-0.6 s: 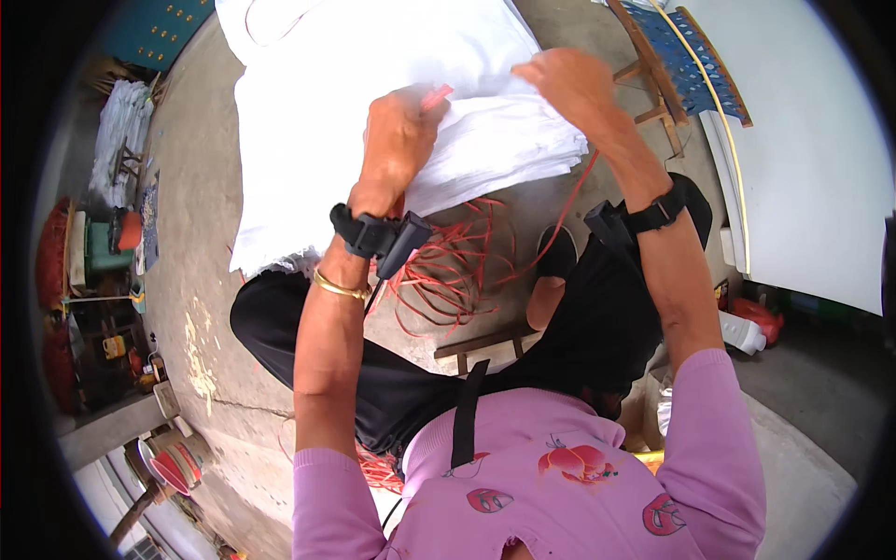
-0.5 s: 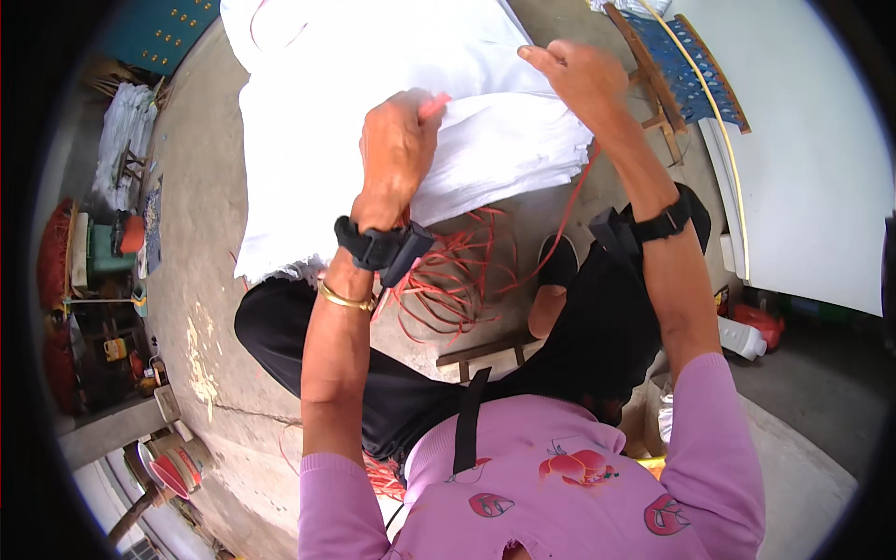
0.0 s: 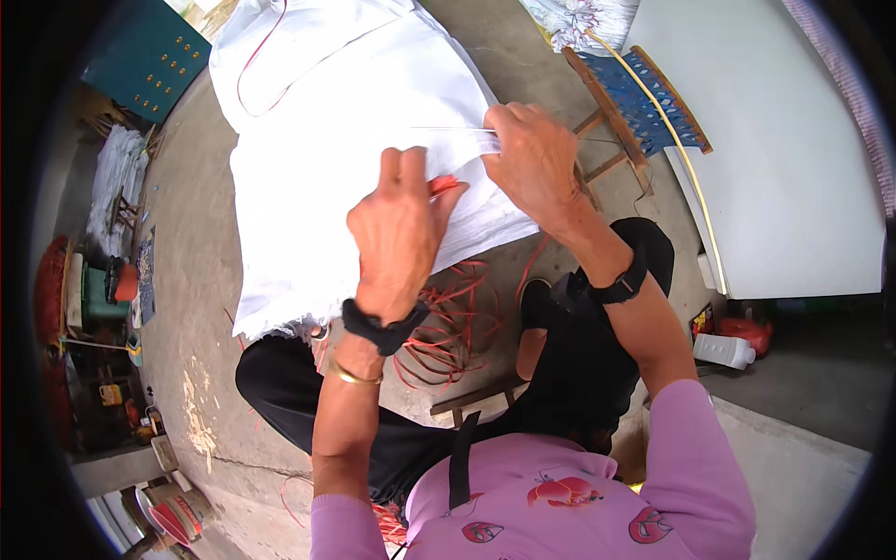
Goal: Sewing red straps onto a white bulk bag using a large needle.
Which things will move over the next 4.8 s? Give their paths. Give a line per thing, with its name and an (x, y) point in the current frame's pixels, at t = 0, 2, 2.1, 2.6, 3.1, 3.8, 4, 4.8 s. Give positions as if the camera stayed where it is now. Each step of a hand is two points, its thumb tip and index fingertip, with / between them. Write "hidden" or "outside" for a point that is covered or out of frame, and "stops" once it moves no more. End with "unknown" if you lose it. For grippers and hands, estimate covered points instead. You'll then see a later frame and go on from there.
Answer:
white woven bag: (343, 161) (333, 188) (329, 190) (332, 204) (329, 202) (317, 178) (310, 183) (326, 197)
large metal needle: (455, 129) (415, 164) (411, 169) (398, 150) (410, 144) (389, 159) (393, 151) (397, 146)
bunch of red straps: (441, 185) (380, 219) (366, 218) (437, 240) (435, 196) (352, 201) (373, 215) (431, 207)
left hand: (446, 180)/(425, 171) (379, 216)/(372, 217) (365, 215)/(357, 219) (434, 232)/(423, 204) (443, 192)/(404, 161) (356, 203)/(336, 183) (369, 202)/(349, 186) (421, 204)/(402, 181)
right hand: (504, 141)/(508, 132) (454, 156)/(488, 163) (449, 159)/(484, 166) (439, 145)/(472, 156) (450, 141)/(484, 154) (428, 150)/(469, 163) (432, 148)/(467, 165) (435, 146)/(466, 164)

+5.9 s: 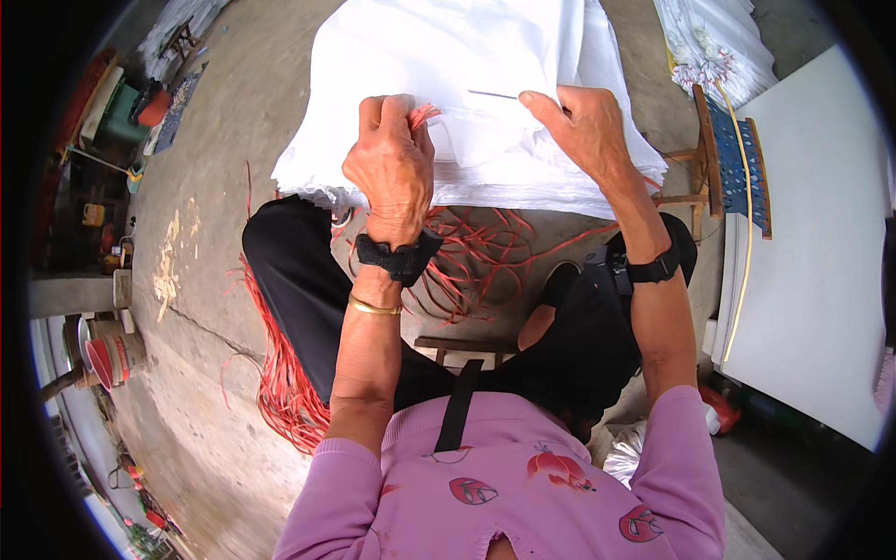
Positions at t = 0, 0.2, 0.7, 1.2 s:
white woven bag: (448, 73) (449, 64) (447, 54) (453, 44)
large metal needle: (498, 95) (492, 95) (477, 93) (449, 70)
bunch of red straps: (421, 115) (471, 112) (412, 92) (503, 118)
left hand: (420, 116)/(419, 104) (462, 109)/(458, 109) (405, 92)/(407, 79) (497, 110)/(498, 95)
right hand: (530, 97)/(575, 126) (504, 108)/(545, 130) (504, 95)/(542, 123) (497, 58)/(501, 113)

